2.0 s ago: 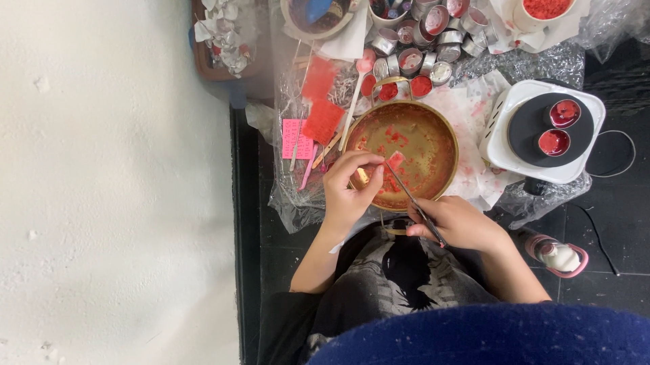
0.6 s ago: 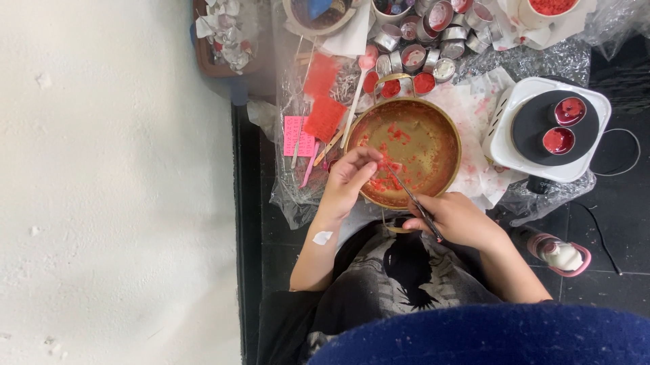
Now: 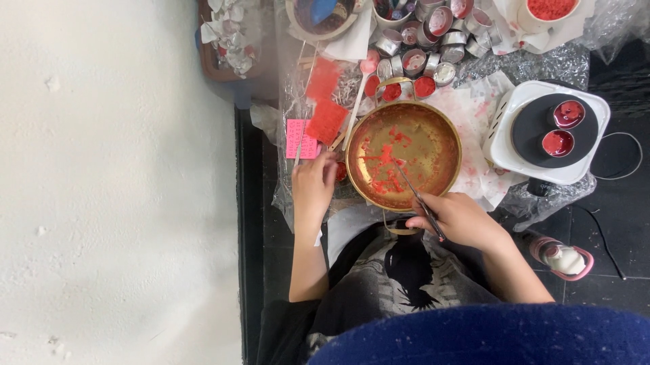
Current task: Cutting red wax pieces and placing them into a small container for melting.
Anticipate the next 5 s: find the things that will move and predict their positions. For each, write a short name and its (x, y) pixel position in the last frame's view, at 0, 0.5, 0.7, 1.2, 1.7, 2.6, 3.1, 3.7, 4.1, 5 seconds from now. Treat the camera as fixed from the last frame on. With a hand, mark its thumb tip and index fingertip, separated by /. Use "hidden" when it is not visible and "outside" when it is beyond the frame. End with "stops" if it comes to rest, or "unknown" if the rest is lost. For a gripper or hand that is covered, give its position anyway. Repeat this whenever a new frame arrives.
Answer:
metal scissors with black handles: (419, 201) (421, 205) (438, 189) (441, 170) (445, 167) (416, 205) (417, 204) (422, 204) (422, 206) (418, 209)
flat red wax piece: hidden (384, 163) (387, 165) (398, 177) (402, 172) (395, 154) (396, 154) (389, 155) (394, 159) (395, 164)
left hand: (335, 165)/(333, 155) (387, 171)/(393, 161) (385, 168)/(391, 156) (394, 181)/(388, 146) (396, 178)/(397, 172) (388, 164)/(390, 167) (392, 164)/(392, 167) (385, 163)/(387, 159) (383, 163)/(385, 157) (388, 172)/(384, 161)
right hand: (409, 225)/(426, 217) (412, 233)/(423, 218) (415, 211)/(415, 200) (412, 183)/(413, 184) (412, 179)/(416, 181) (400, 228)/(416, 225) (401, 226)/(417, 223) (408, 229)/(421, 225) (415, 234)/(424, 234) (415, 236)/(420, 236)

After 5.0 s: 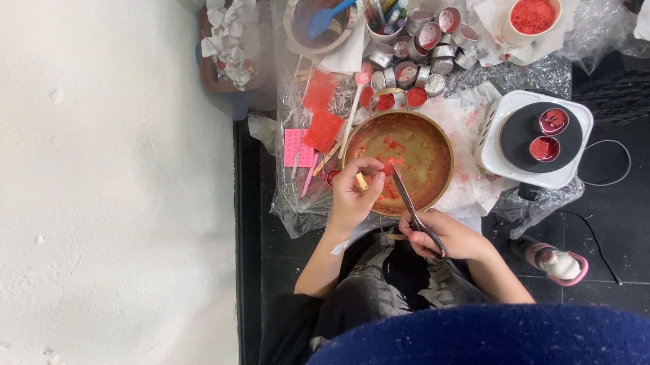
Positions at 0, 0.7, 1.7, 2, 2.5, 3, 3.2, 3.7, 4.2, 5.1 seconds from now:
metal scissors with black handles: (412, 211) (411, 214) (412, 212) (414, 211) (415, 211) (415, 211) (413, 210) (432, 178) (436, 166) (431, 175)
flat red wax piece: (389, 167) (385, 169) (390, 166) (394, 166) (397, 170) (395, 171) (390, 167) (402, 175) (405, 176) (404, 189)
left hand: (382, 175)/(379, 165) (377, 172)/(381, 163) (386, 175)/(384, 158) (386, 177)/(389, 157) (388, 178)/(394, 162) (386, 177)/(378, 137) (383, 169)/(382, 142) (395, 178)/(392, 157) (334, 175)/(329, 162) (399, 193)/(400, 178)
right hand: (411, 237)/(416, 238) (407, 243)/(417, 238) (407, 241)/(417, 237) (411, 242)/(421, 237) (412, 240)/(422, 238) (408, 238)/(421, 236) (409, 237)/(420, 237) (405, 188)/(411, 176) (411, 181)/(410, 178) (411, 191)/(411, 188)

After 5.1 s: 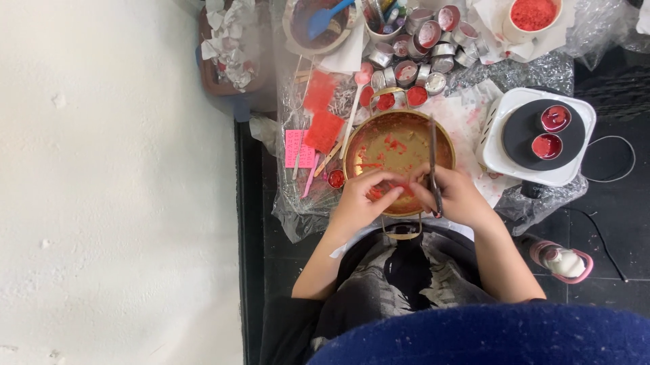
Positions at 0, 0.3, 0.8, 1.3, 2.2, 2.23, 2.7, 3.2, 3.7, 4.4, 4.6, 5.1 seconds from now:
metal scissors with black handles: (433, 172) (430, 192) (409, 207) stops
flat red wax piece: (405, 187) (383, 162) (385, 160) (387, 161) (387, 169) (387, 169) (388, 170) (390, 170) (391, 171) (381, 164) stops
left hand: (400, 191)/(402, 175) (379, 171)/(378, 165) (378, 168)/(378, 163) (382, 170)/(381, 164) (376, 171)/(379, 165) (376, 171)/(379, 165) (377, 172)/(380, 165) (381, 174)/(381, 165) (382, 175)/(385, 167) (377, 170)/(374, 155) (376, 169)/(372, 154) (380, 171)/(378, 156)
right hand: (412, 188)/(413, 186) (415, 212)/(417, 201) (399, 232)/(411, 225) (399, 233)/(413, 227) (401, 238)/(412, 230) stops

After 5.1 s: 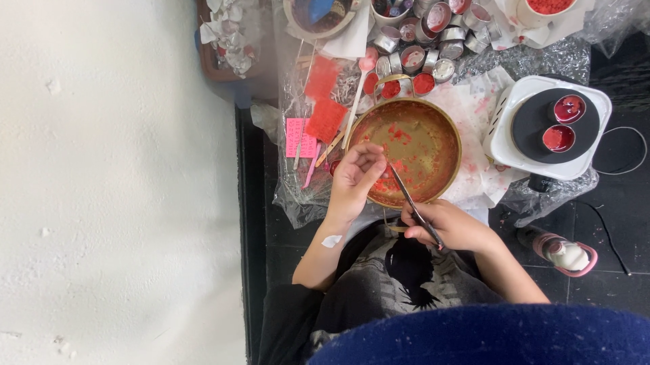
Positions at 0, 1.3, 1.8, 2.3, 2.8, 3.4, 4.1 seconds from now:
metal scissors with black handles: (413, 206) (414, 206) (414, 207) (413, 208) (418, 205) (449, 172) (431, 172)
flat red wax piece: (386, 159) (389, 164) (387, 167) (384, 169) (384, 171) (393, 175) (392, 182)
left hand: (382, 166)/(380, 150) (383, 169)/(375, 148) (382, 173)/(372, 144) (381, 176)/(373, 149) (379, 174)/(372, 148) (389, 179)/(384, 159) (384, 187)/(381, 168)
right hand: (405, 235)/(417, 228) (405, 235)/(416, 226) (408, 236)/(419, 229) (407, 238)/(420, 229) (409, 233)/(418, 224) (410, 187)/(407, 179) (401, 185)/(401, 179)

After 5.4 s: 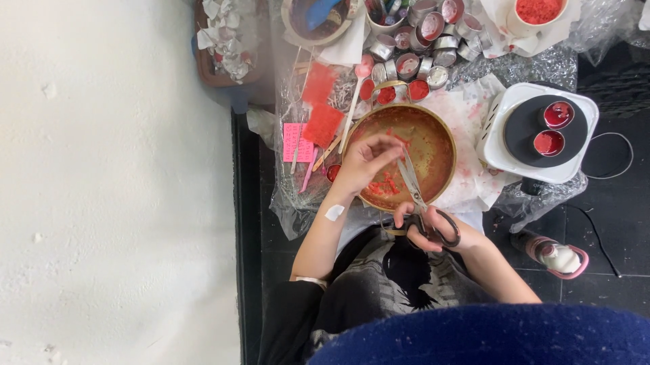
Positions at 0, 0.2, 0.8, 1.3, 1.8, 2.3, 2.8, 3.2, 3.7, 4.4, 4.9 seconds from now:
metal scissors with black handles: (417, 199) (416, 205) (424, 202) (427, 198) (426, 197) (428, 155) (384, 90) (371, 80) (358, 69) (398, 88) (392, 80)
small tin of red wax bits: (334, 173) (334, 173) (334, 173) (334, 173) (334, 173) (334, 173) (334, 173) (334, 173) (334, 173) (314, 168) (321, 176)
left hand: (396, 153)/(400, 146) (393, 148)/(399, 145) (378, 156)/(386, 148) (385, 183)/(395, 171) (382, 190)/(395, 178) (297, 151)/(291, 143) (314, 165)/(311, 159) (315, 171)/(314, 162) (310, 174)/(308, 165) (327, 175)/(315, 156) (333, 187)/(320, 166)
right hand: (434, 206)/(400, 227) (434, 213)/(402, 234) (430, 206)/(404, 227) (416, 210)/(411, 218) (409, 229)/(413, 193) (440, 179)/(437, 140) (411, 109)/(408, 78) (402, 83)/(393, 54) (388, 68)/(377, 43) (424, 72)/(425, 61) (424, 63)/(423, 49)

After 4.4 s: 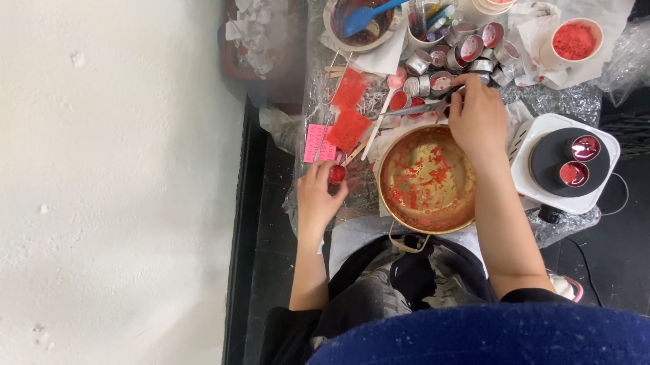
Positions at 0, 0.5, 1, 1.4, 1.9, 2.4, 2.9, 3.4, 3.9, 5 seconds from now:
metal scissors with black handles: (432, 106) (429, 98) (416, 98) (406, 97) stops
square red wax sheet: (348, 130) (348, 130) (350, 130) (346, 134) (325, 108) (333, 104) (331, 103) stops
metal tweezers: hidden hidden hidden hidden hidden hidden hidden (465, 160) (457, 175) (456, 173)
left hand: (344, 182)/(334, 163) (348, 195)/(338, 172) (349, 144)/(340, 123) (342, 139)/(334, 112) (318, 106)/(308, 100) (329, 105)/(304, 89) (332, 115)/(298, 90) (386, 166)/(383, 149) (433, 200)/(430, 179) (416, 193)/(413, 196)
right hand: (454, 95)/(456, 85) (456, 87)/(458, 73) (432, 96)/(437, 67) (402, 103)/(399, 75) (399, 149)/(397, 124) (350, 138)/(352, 135) (363, 125)/(357, 119) (470, 164)/(462, 156) (451, 180)/(450, 168) (452, 178)/(448, 160)

